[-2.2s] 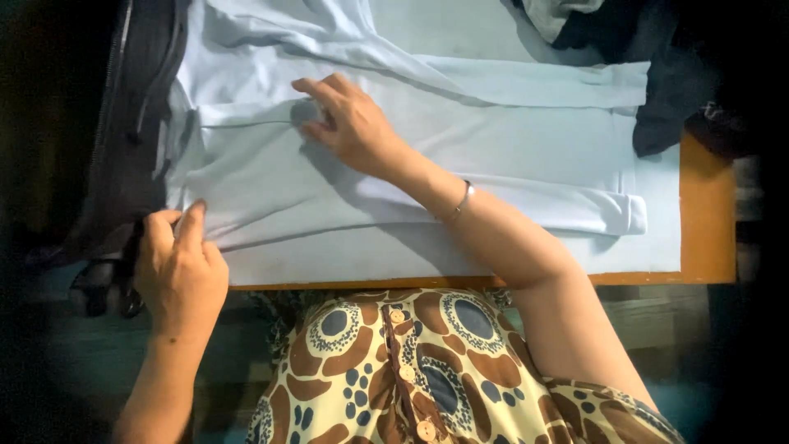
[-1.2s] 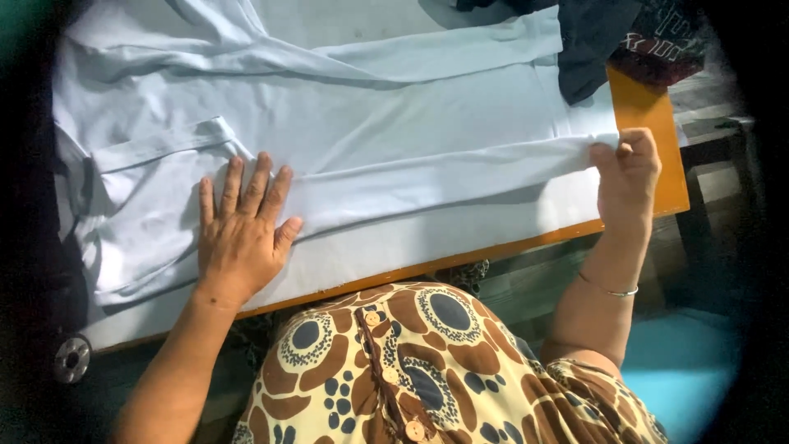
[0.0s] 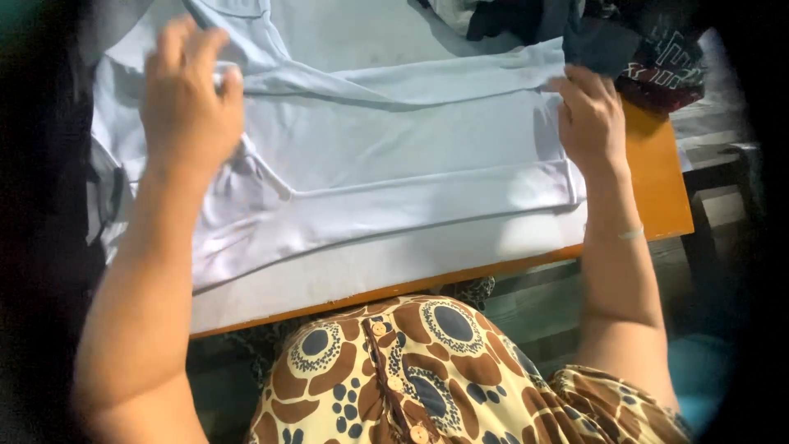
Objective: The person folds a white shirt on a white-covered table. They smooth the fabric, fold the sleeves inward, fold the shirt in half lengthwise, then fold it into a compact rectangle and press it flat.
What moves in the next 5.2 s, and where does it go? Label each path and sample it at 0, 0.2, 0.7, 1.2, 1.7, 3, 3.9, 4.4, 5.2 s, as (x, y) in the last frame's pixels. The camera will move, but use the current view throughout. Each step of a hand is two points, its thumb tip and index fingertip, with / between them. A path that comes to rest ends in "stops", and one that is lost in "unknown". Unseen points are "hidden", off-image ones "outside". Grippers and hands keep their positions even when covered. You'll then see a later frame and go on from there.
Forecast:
left hand: (233, 81)/(225, 43) outside unknown
right hand: (564, 107)/(555, 86) (562, 83)/(550, 64) (572, 70)/(566, 60) (573, 86)/(565, 78) (570, 82)/(547, 56) (252, 185)/(216, 176) (270, 170)/(257, 163) (285, 170)/(240, 139) (459, 81)/(463, 44)

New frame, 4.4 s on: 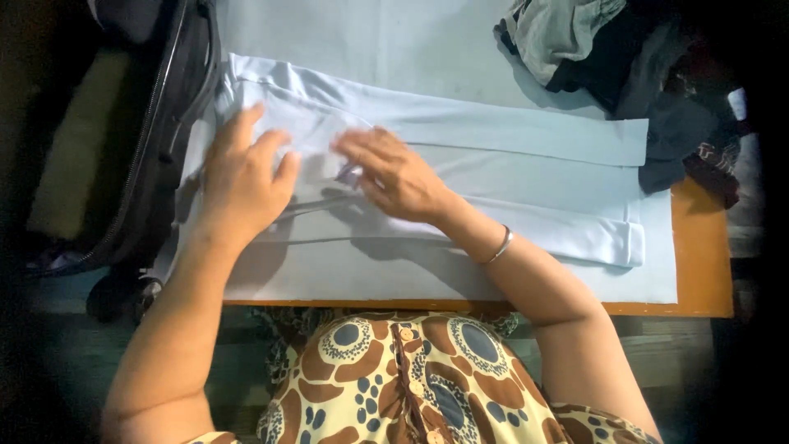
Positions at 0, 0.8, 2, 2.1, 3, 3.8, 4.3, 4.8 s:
white shirt: (432, 170) (415, 171) (416, 176) (416, 176) (420, 180) (395, 188) (390, 163) (383, 164)
left hand: (298, 161)/(288, 142) (296, 90)/(264, 58) (341, 126)/(314, 84) (360, 134)/(334, 90) (418, 181)/(405, 128) (311, 106)/(372, 106) (329, 107)/(364, 103) (297, 105)/(327, 101)
right hand: (363, 182)/(335, 147) (524, 138)/(534, 107) (629, 167)/(632, 162) (633, 190)/(641, 190) (615, 173)/(615, 172) (401, 131)/(391, 106) (478, 157)/(473, 126) (484, 124)/(484, 96)

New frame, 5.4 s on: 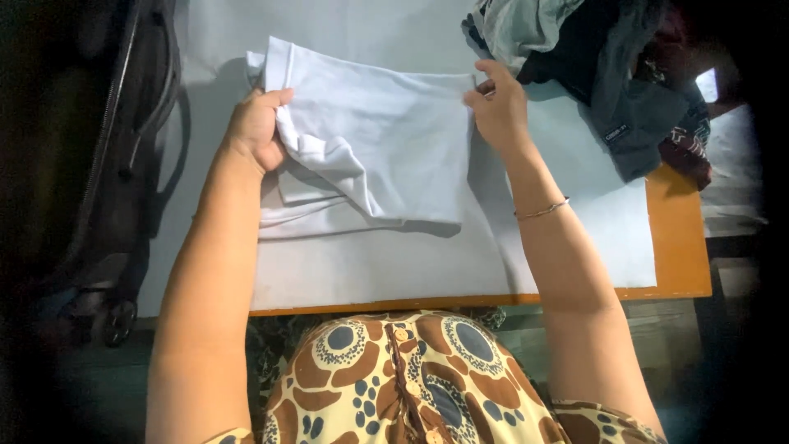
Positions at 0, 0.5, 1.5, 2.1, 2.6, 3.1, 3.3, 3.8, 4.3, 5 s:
left hand: (290, 90)/(302, 78) (315, 176)/(354, 129) (269, 222)/(274, 208) (270, 233)/(275, 219) (369, 130)/(357, 83) (358, 123)/(340, 76) (357, 123)/(338, 78) (354, 120)/(336, 77) stops
right hand: (464, 97)/(477, 64) (452, 227)/(444, 199) (475, 222)/(471, 212) (478, 227)/(474, 218) (378, 154)/(385, 106) (375, 143)/(381, 99) (413, 110)/(429, 73) (396, 131)/(409, 89) (392, 139)/(399, 97) (385, 147)/(390, 98)

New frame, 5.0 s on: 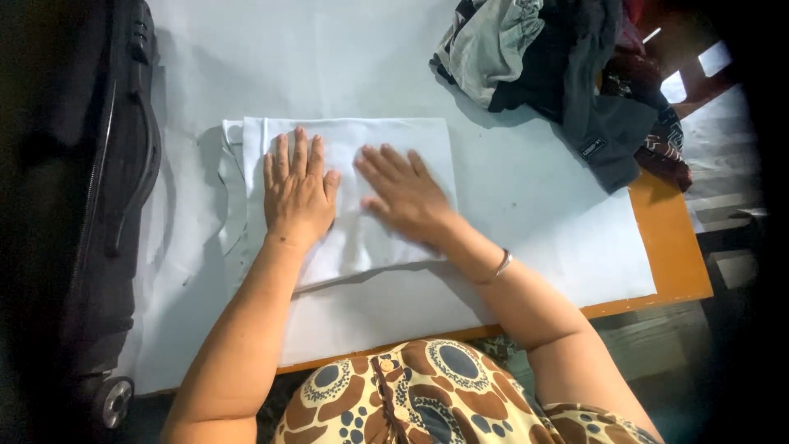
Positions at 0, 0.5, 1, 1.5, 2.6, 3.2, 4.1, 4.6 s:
right hand: (371, 195)/(371, 149) (359, 212)/(365, 165) (359, 218)/(362, 168) (361, 217)/(366, 167) (375, 195)/(382, 150) (363, 219)/(364, 171) (379, 196)/(387, 150) (379, 197)/(386, 153)

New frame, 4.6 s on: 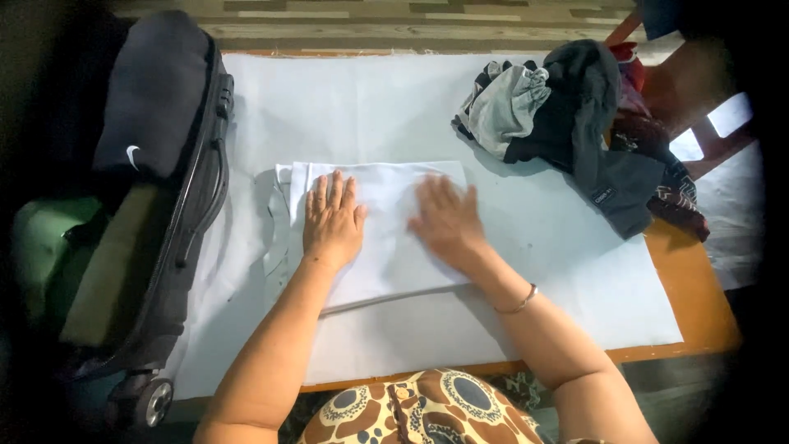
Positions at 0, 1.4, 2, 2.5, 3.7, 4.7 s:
right hand: (406, 229)/(414, 190) (408, 224)/(413, 188) (400, 234)/(404, 196) (398, 239)/(399, 202) (385, 256)/(382, 214) (395, 246)/(393, 207)

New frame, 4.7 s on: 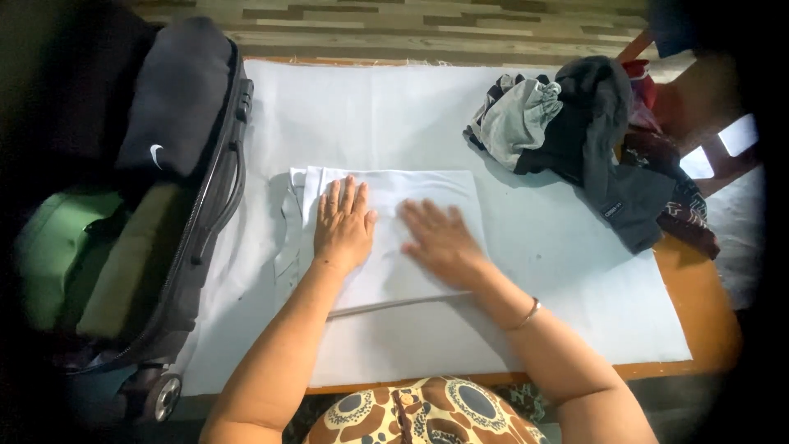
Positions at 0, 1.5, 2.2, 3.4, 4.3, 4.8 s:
right hand: (405, 251)/(404, 212) (406, 250)/(407, 210) (410, 246)/(417, 205) (391, 271)/(389, 226) (402, 258)/(404, 215) (404, 256)/(406, 215)

